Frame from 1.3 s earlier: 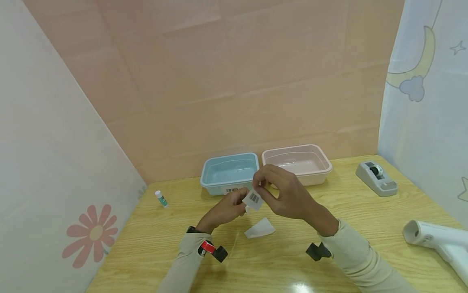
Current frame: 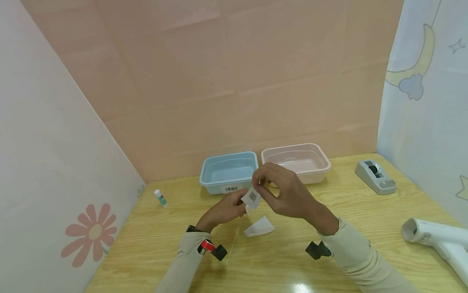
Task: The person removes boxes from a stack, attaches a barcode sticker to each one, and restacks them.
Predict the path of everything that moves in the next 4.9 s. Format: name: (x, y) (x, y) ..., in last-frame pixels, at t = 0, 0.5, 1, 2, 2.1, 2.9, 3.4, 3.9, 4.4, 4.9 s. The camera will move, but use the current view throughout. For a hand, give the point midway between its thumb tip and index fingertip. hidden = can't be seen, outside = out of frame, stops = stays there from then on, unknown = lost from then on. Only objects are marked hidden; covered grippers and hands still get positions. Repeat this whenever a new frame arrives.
white barcode sticker: (252, 197) (251, 197) (252, 197) (252, 196) (252, 197) (249, 188) (248, 191) (247, 191) (244, 185) (243, 176)
white sticker backing paper: (249, 209) (249, 210) (250, 211) (251, 210) (251, 210) (256, 212) (261, 215) (267, 220) stops
left hand: (257, 203) (258, 203) (259, 203) (259, 204) (259, 203) (257, 212) (260, 217) (262, 208) (254, 189) (243, 181)

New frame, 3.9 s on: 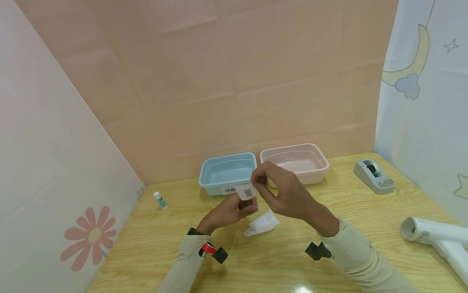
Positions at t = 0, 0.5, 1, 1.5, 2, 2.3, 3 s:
white barcode sticker: (246, 191) (243, 186) (242, 177) (246, 174) (251, 175) (255, 176) (263, 180)
left hand: (261, 208) (252, 190) (241, 182) (239, 181) (243, 182) (247, 183) (256, 188)
right hand: (258, 185) (253, 184) (257, 180) (263, 176) (270, 176) (274, 176) (281, 184)

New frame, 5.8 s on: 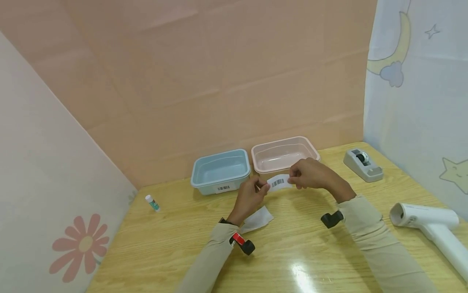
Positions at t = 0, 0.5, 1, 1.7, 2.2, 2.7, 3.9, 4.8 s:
white barcode sticker: (279, 182) (283, 180) (285, 180) (287, 178) stops
left hand: (272, 188) (279, 187) (280, 185) (282, 183) stops
right hand: (296, 184) (300, 183) (302, 183) (303, 183) (302, 180) (301, 177) (305, 180) (306, 178)

